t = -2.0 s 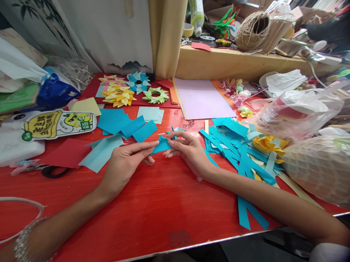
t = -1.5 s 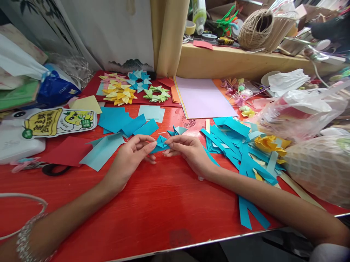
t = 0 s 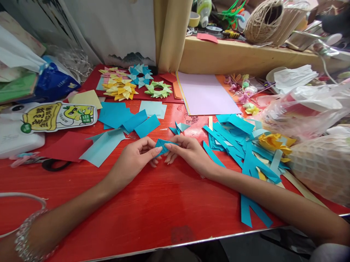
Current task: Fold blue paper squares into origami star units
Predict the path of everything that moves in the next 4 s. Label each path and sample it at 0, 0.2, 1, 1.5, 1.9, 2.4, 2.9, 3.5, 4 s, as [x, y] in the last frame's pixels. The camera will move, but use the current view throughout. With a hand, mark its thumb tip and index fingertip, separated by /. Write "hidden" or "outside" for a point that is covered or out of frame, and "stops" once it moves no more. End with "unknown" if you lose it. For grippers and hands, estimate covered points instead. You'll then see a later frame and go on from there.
teal folded origami unit: [162, 147] [162, 151] [166, 150] [163, 152] [162, 154] [165, 153] [156, 145] [162, 138] [162, 140]
left hand: [164, 147]/[160, 153] [164, 147]/[160, 154] [166, 148]/[160, 149] [163, 146]/[158, 154] [162, 147]/[154, 162] [163, 157]/[174, 139] [160, 146]/[161, 141] [159, 142]/[159, 137] [153, 138]/[159, 139]
right hand: [166, 145]/[166, 150] [165, 146]/[167, 153] [164, 148]/[169, 156] [161, 155]/[170, 163] [162, 159]/[162, 168] [165, 151]/[161, 159] [165, 151]/[161, 140] [165, 146]/[167, 158] [165, 148]/[171, 159]

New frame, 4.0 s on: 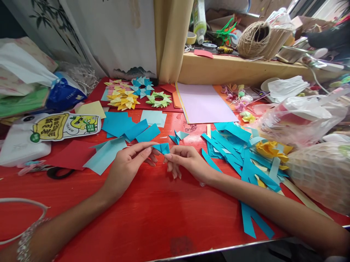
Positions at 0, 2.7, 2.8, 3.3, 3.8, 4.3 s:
teal folded origami unit: [162, 148] [140, 157] stops
light blue paper square: [105, 156] hidden [127, 132] [163, 151] [164, 162] [165, 166]
right hand: [164, 156]/[170, 167] [154, 186]/[143, 166] [154, 186]/[145, 161] [167, 152]/[162, 157] [170, 146]/[163, 153] [169, 150]/[161, 154]

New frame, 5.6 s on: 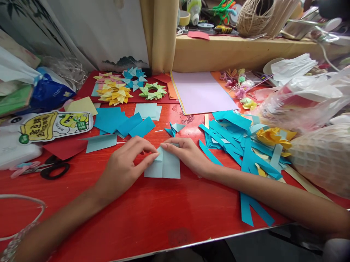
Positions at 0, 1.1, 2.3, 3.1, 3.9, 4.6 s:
light blue paper square: [164, 164] [160, 163] [155, 160] [156, 159] [157, 162] [150, 164]
left hand: [157, 155]/[156, 154] [155, 152]/[153, 162] [152, 146]/[151, 151] [154, 147]/[153, 151] [156, 149]/[155, 154] [151, 145]/[149, 151]
right hand: [162, 146]/[157, 152] [156, 164]/[151, 140] [162, 153]/[153, 143] [158, 152]/[154, 154] [157, 154]/[160, 160] [156, 159]/[165, 165]

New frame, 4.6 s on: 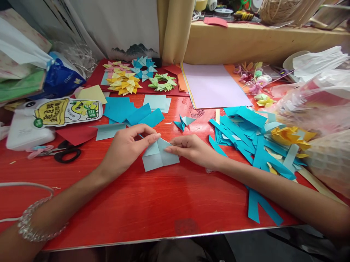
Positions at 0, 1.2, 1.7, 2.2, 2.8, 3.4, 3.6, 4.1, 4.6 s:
light blue paper square: [160, 154] [172, 139] [171, 147] [171, 149] [170, 150] [170, 159] [167, 143] [172, 134] [169, 139]
left hand: [161, 136]/[159, 142] [165, 137]/[163, 142] [167, 140]/[164, 148] [166, 141]/[163, 149] [166, 142]/[164, 149] [166, 143]/[165, 148] [157, 133]/[156, 138] [168, 142]/[165, 147] [166, 141]/[159, 149]
right hand: [166, 150]/[174, 157] [177, 135]/[169, 127] [175, 141]/[165, 131] [172, 138]/[164, 135] [171, 144]/[163, 142] [168, 151]/[160, 142] [173, 133]/[170, 137] [170, 140]/[168, 145] [169, 148]/[168, 150]

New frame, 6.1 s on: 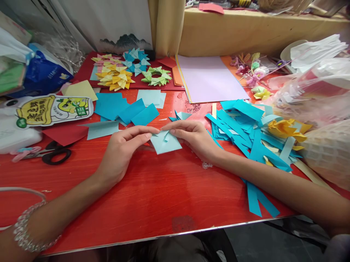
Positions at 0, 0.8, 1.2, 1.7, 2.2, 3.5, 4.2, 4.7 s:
light blue paper square: [165, 142] [166, 148] [165, 145] [160, 138] [163, 139] [160, 136] [162, 140] [159, 141]
left hand: [153, 133]/[159, 132] [162, 139]/[161, 138] [161, 138]/[158, 143] [156, 133]/[151, 129] [161, 137]/[162, 136] [156, 135]/[158, 128] [161, 138]/[158, 135] [159, 138]/[156, 133]
right hand: [171, 130]/[162, 130] [167, 132]/[165, 137] [166, 133]/[161, 134] [165, 139]/[157, 137] [164, 137]/[163, 139] [170, 130]/[165, 133] [163, 142]/[164, 145] [162, 142]/[162, 144]

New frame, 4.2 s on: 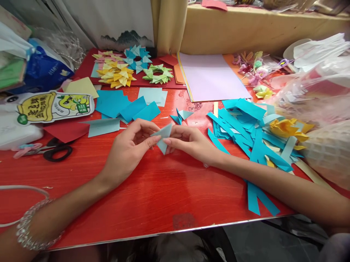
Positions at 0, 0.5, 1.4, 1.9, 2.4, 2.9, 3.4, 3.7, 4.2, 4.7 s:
light blue paper square: [164, 138] [161, 139] [162, 137] [164, 130] [165, 130] [164, 134] [162, 133] [161, 133] [161, 136] [161, 137]
left hand: [162, 136]/[160, 133] [161, 135]/[158, 131] [161, 135]/[160, 137] [159, 133]/[161, 123] [159, 133]/[163, 128] [160, 135]/[162, 134] [158, 134]/[161, 132] [157, 133]/[161, 132] [161, 131]/[158, 130] [163, 135]/[165, 142]
right hand: [165, 140]/[165, 143] [164, 139]/[164, 142] [166, 135]/[167, 138] [171, 127]/[170, 124] [173, 127]/[172, 126] [168, 133]/[169, 132] [170, 134]/[168, 132] [169, 134]/[168, 133] [168, 138]/[167, 137] [167, 135]/[167, 133]

